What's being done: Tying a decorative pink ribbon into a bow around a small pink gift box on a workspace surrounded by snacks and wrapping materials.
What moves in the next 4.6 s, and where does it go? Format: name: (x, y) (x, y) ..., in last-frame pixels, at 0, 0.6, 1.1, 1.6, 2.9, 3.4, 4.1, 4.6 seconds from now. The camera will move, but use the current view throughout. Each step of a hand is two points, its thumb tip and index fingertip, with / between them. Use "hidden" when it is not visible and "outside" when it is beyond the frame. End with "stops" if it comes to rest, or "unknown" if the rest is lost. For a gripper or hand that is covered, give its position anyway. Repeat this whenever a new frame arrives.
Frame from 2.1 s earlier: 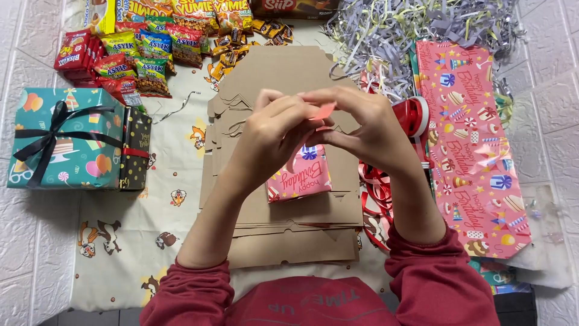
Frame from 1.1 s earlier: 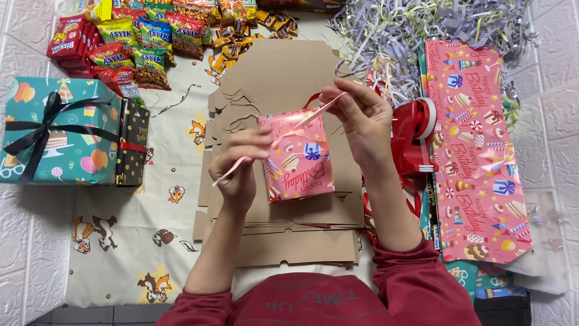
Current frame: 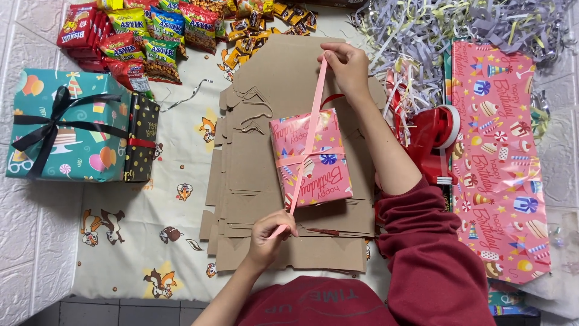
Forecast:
small pink birthday gift box: (311, 158) (309, 159) (309, 160) (314, 159) (302, 166) stops
left hand: (286, 226)/(296, 236) (268, 200)/(275, 190) (290, 177)/(283, 172) (306, 182)/(303, 184) (284, 195)/(280, 195) (316, 206)/(315, 207) (313, 169)/(314, 162) (299, 145)/(303, 138)
right hand: (327, 52)/(321, 47) (366, 55)/(365, 45) (325, 157)/(323, 148) (312, 139)/(319, 139) (310, 153)/(317, 154) stops

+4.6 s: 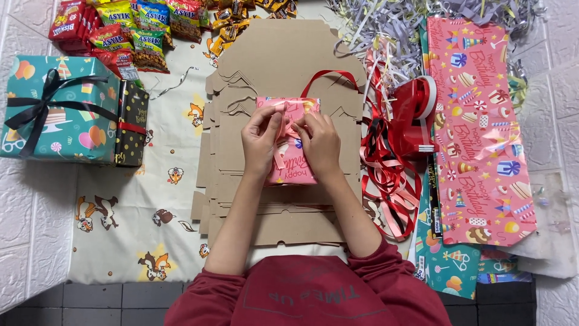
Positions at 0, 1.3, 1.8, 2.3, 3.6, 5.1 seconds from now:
small pink birthday gift box: (289, 140) (289, 140) (289, 140) (298, 160) stops
pink ribbon: (289, 132) (285, 129) (284, 128) (301, 152) (301, 158) (302, 157)
left hand: (279, 113)/(282, 107) (278, 115)/(283, 112) (279, 118)/(282, 113) (287, 140)/(289, 134) stops
right hand: (291, 126)/(298, 127) (290, 125)/(296, 126) (290, 128)/(296, 128) (322, 149)/(324, 126) (318, 173)/(318, 167) (317, 163)/(316, 157)

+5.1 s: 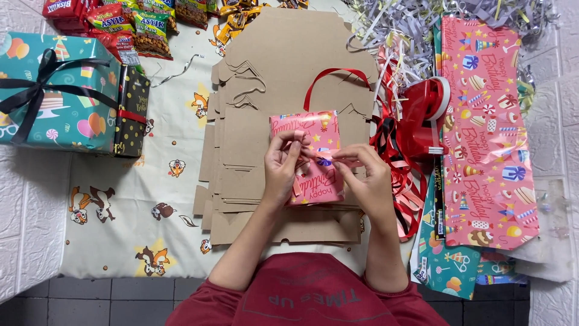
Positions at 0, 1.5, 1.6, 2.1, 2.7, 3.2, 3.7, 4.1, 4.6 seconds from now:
left hand: (297, 141)/(301, 134) (299, 142)/(304, 137) (299, 142)/(304, 137) (300, 143)/(305, 137) (301, 142)/(306, 138) (302, 143)/(308, 137) (305, 143)/(313, 139) (309, 147)/(318, 143) (314, 146)/(317, 146)
right hand: (332, 163)/(332, 156) (346, 167)/(339, 149) (344, 170)/(341, 149) (347, 169)/(339, 161) (334, 177)/(333, 168) (340, 170)/(339, 160) (315, 162)/(317, 149) (318, 158)/(320, 144) (319, 154)/(318, 136)

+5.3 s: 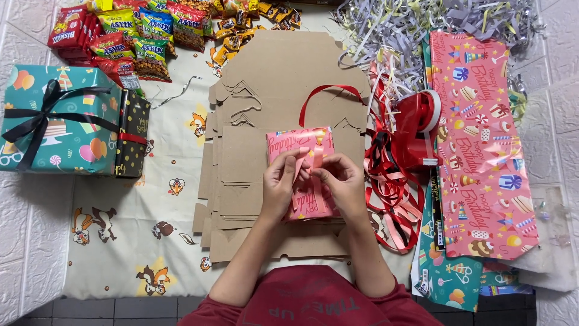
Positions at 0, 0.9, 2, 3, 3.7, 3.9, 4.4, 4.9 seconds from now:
left hand: (291, 155)/(305, 149) (301, 169)/(310, 162) (294, 157)/(297, 159) (301, 166)/(303, 169) (304, 164)/(305, 167) (307, 164)/(305, 159) (304, 158)/(299, 158) (304, 162)/(297, 153)
right hand: (311, 169)/(320, 160) (306, 171)/(309, 169) (306, 168)/(312, 162) (302, 166)/(313, 156) (301, 167)/(306, 156) (308, 161)/(312, 159) (316, 162)/(317, 162) (306, 170)/(307, 170)

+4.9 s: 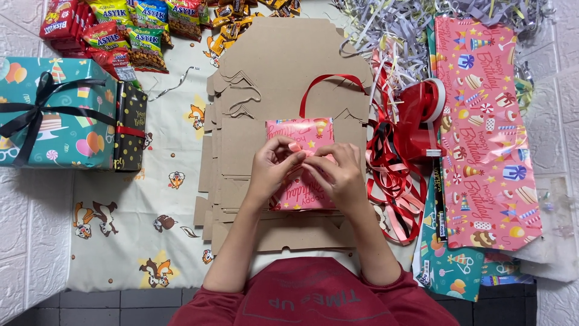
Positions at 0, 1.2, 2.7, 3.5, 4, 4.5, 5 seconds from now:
left hand: (304, 154)/(297, 145) (306, 163)/(297, 164) (304, 155)/(294, 160) (294, 186)/(282, 189) (284, 200)/(278, 172) (291, 162)/(289, 156) (291, 162)/(290, 157)
right hand: (307, 163)/(307, 162) (310, 157)/(316, 159) (306, 149)/(305, 145) (312, 124)/(313, 126) (330, 129)/(325, 119) (307, 172)/(313, 166) (308, 196)/(305, 183)

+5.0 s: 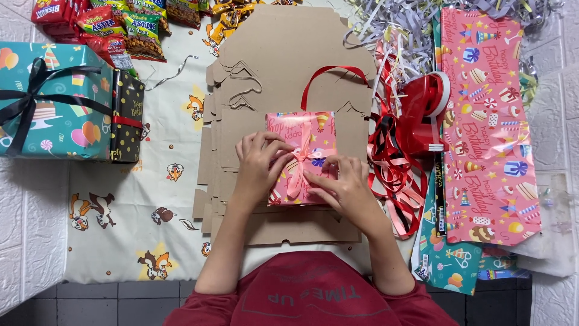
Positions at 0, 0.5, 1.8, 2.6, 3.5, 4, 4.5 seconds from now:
pink ribbon: (301, 156) (303, 155) (305, 150) (317, 147) (309, 151) (300, 151) (303, 149)
left hand: (293, 155)/(292, 150) (302, 183)/(292, 177) (298, 152)/(300, 149) (295, 150)/(295, 152) (302, 160)/(301, 149) (269, 154)/(274, 148) (279, 173)/(274, 168)
right hand: (310, 190)/(307, 177) (315, 150)/(309, 137) (302, 168)/(312, 164) (423, 136)/(422, 141) (328, 159)/(326, 150) (339, 134)/(337, 133) (333, 121)/(337, 119)

